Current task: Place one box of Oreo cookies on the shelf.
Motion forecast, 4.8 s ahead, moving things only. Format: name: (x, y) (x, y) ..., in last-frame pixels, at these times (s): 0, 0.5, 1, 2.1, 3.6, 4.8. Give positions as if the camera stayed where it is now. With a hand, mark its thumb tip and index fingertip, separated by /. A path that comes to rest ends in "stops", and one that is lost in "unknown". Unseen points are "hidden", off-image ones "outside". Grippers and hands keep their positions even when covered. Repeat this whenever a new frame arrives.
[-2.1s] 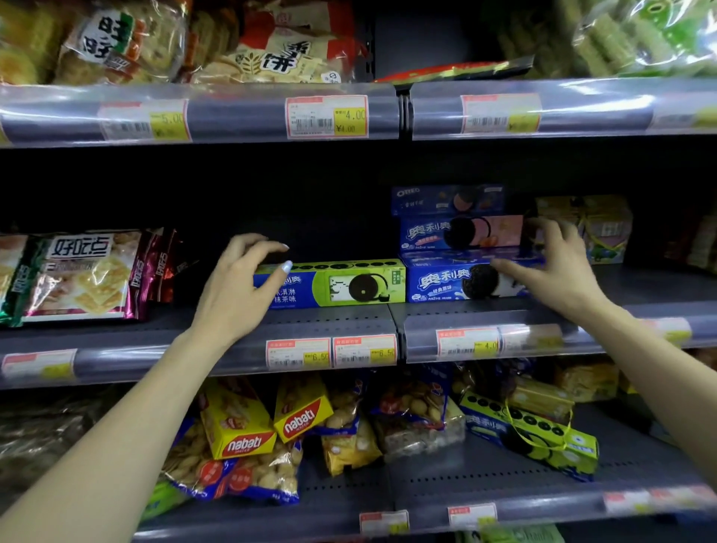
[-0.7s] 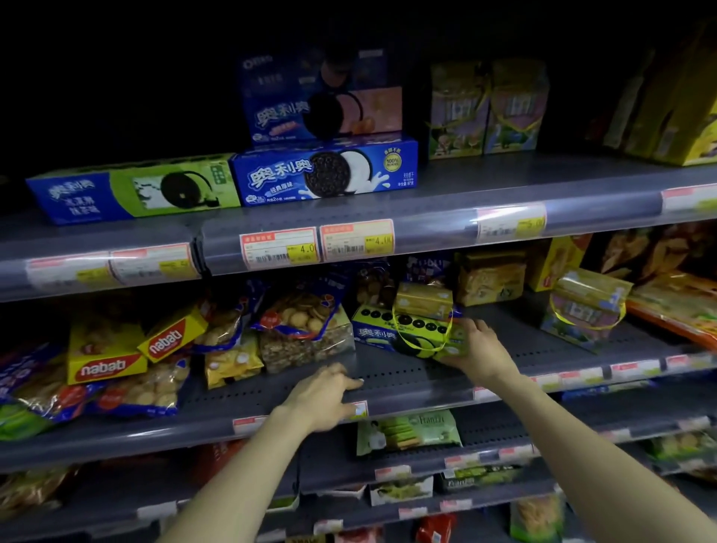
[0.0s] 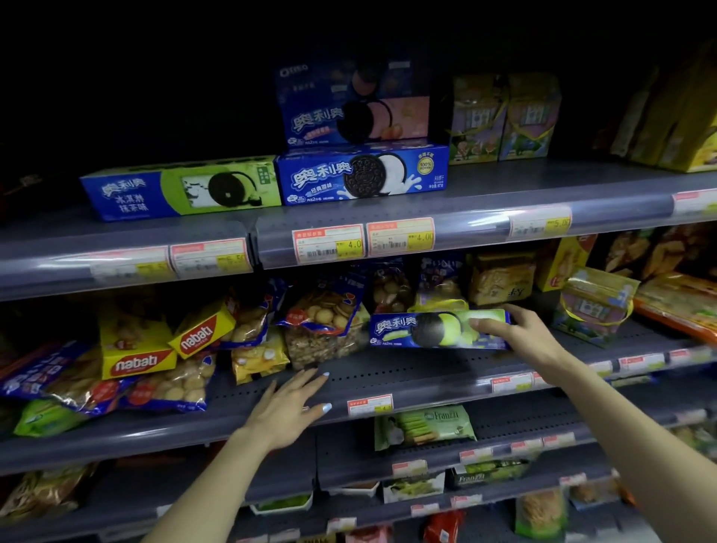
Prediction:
blue and green Oreo box: (439, 329) (356, 346) (253, 283) (222, 138) (233, 156) (235, 158)
left hand: (335, 404)/(327, 369) (274, 429)/(278, 377) (268, 417)/(271, 377) (183, 222)/(185, 231) (183, 228)/(191, 226) (173, 222)/(189, 229)
right hand: (470, 319)/(492, 302) (392, 337)/(398, 329) (271, 277)/(288, 253) (213, 102)/(243, 100) (225, 134)/(230, 106) (229, 118)/(246, 75)

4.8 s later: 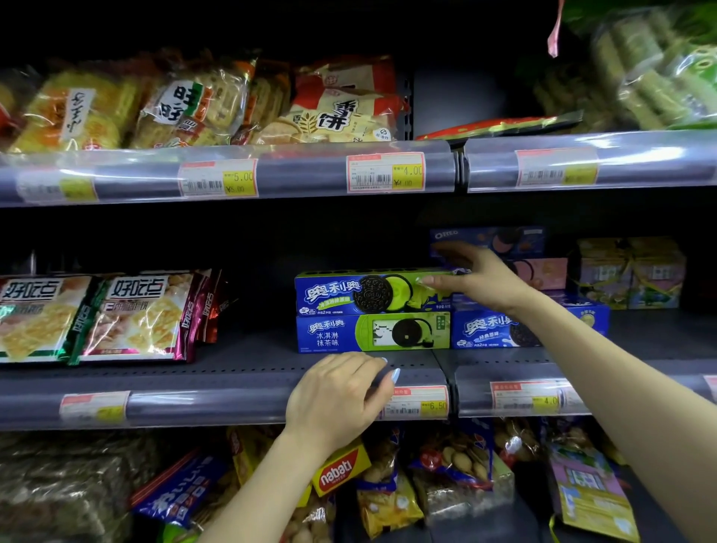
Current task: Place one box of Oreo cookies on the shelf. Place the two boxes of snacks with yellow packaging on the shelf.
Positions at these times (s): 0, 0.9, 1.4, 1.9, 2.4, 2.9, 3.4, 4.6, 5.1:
blue and green Oreo box: (373, 292) (357, 285) stops
yellow and pink house-shaped snack box: (592, 490) (592, 490) (592, 490) (592, 490) (580, 491) (588, 486) (581, 483) (628, 474) (648, 504)
left hand: (392, 368)/(381, 368) (488, 530)/(476, 499) (420, 470)/(401, 438) (425, 467)/(407, 431) (536, 507)/(530, 464) (634, 522)/(570, 456) (640, 514)/(562, 472) (654, 469)/(613, 426) (688, 497)/(664, 458)
right hand: (425, 279)/(430, 244) (547, 500)/(547, 485) (484, 472)/(495, 461) (463, 455)/(479, 444) (569, 472)/(581, 453) outside outside outside outside

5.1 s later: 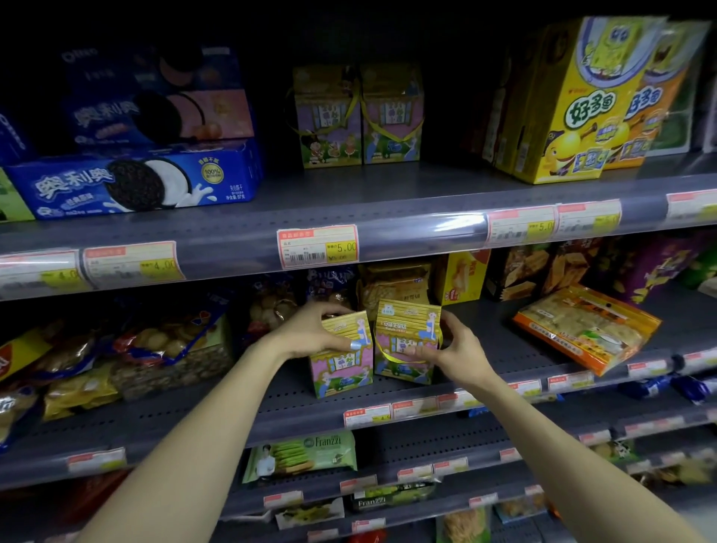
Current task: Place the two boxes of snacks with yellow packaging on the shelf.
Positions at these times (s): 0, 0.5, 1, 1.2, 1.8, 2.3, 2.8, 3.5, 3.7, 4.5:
yellow and pink house-shaped snack box: (341, 355) (339, 351) (338, 355) (338, 342) (337, 358) (321, 218) (337, 94) (335, 126) stops
yellow and pink house-shaped snack box: (406, 341) (407, 344) (406, 346) (408, 334) (433, 343) (480, 210) (438, 95) (409, 121) stops
left hand: (354, 347)/(357, 315) (334, 390)/(320, 338) (331, 384)/(323, 347) (331, 373)/(322, 335) (333, 410)/(315, 343) (307, 264)/(277, 185) (323, 128)/(311, 90) (324, 143)/(318, 124) (328, 140)/(318, 122) (324, 136)/(315, 116)
right hand: (406, 349)/(425, 314) (410, 354)/(417, 322) (411, 356)/(412, 319) (414, 344)/(418, 306) (441, 355)/(441, 312) (496, 214)/(484, 171) (442, 84)/(460, 64) (412, 116)/(424, 91) stops

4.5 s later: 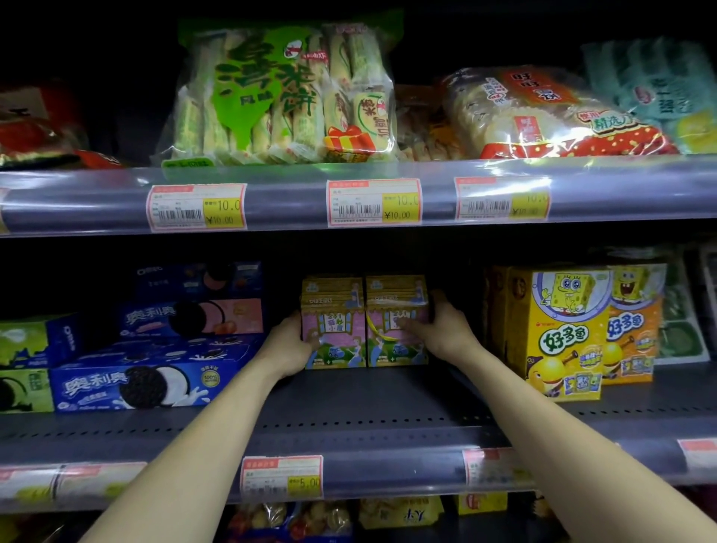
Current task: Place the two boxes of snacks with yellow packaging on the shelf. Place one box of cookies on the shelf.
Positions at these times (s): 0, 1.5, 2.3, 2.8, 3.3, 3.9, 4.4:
yellow and pink house-shaped snack box: (333, 322) (357, 329) stops
left hand: (323, 332)/(320, 313) outside/(428, 498) outside/(586, 524) outside outside outside outside
right hand: (399, 319)/(414, 295) (476, 479)/(488, 440) outside outside outside outside outside

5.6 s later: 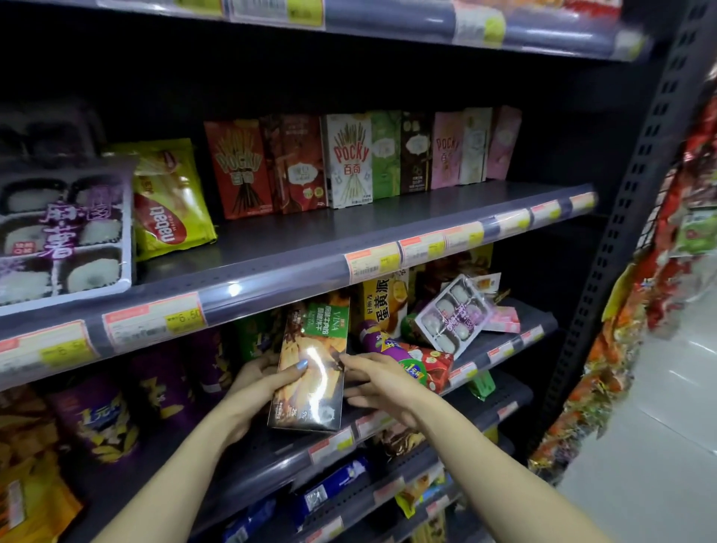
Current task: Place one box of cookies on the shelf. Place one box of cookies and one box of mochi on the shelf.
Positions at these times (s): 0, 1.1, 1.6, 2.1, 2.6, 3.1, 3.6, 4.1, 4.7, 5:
orange cracker packet: (28, 498) (28, 498) (2, 532) outside outside outside outside outside outside outside
green and brown cookie box: (310, 367) (125, 447) (0, 511) outside outside outside outside outside outside outside
left hand: (313, 373)/(300, 357) (34, 478)/(35, 470) outside outside outside outside outside outside outside outside
right hand: (335, 351)/(340, 359) (135, 446)/(162, 424) outside/(66, 479) outside/(46, 470) outside/(41, 439) outside/(29, 418) (8, 453)/(36, 404) (11, 453)/(45, 415) outside/(56, 426) (52, 505)/(77, 468)

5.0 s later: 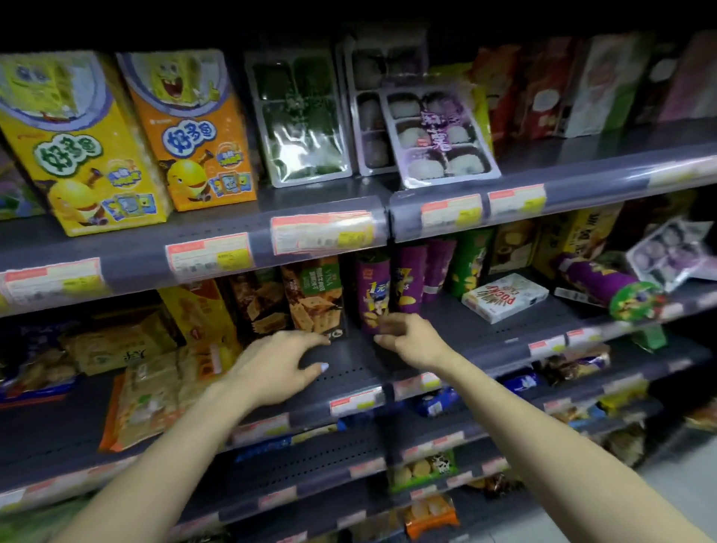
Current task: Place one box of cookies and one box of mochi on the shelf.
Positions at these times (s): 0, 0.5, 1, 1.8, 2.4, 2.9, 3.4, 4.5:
purple mochi tray: (670, 253) (670, 253) (670, 253) (663, 259) (647, 244) (644, 237) (651, 236) (650, 234)
brown cookie box with white side: (697, 231) (697, 231) (697, 231) (697, 231) (688, 229) (666, 233) (658, 233) (667, 226)
left hand: (329, 358)/(333, 331) (581, 301)/(577, 288) (611, 254)/(597, 242) (655, 257)/(635, 248) (641, 240)/(609, 233) (637, 230)/(603, 221) (654, 226)/(604, 224) (645, 233)/(622, 234)
right hand: (376, 337)/(376, 320) (616, 292)/(612, 288) (663, 259)/(659, 252) (699, 251)/(703, 241) (700, 225)/(704, 228) (686, 214)/(681, 228) (676, 216)/(674, 222) (676, 218)/(675, 224)

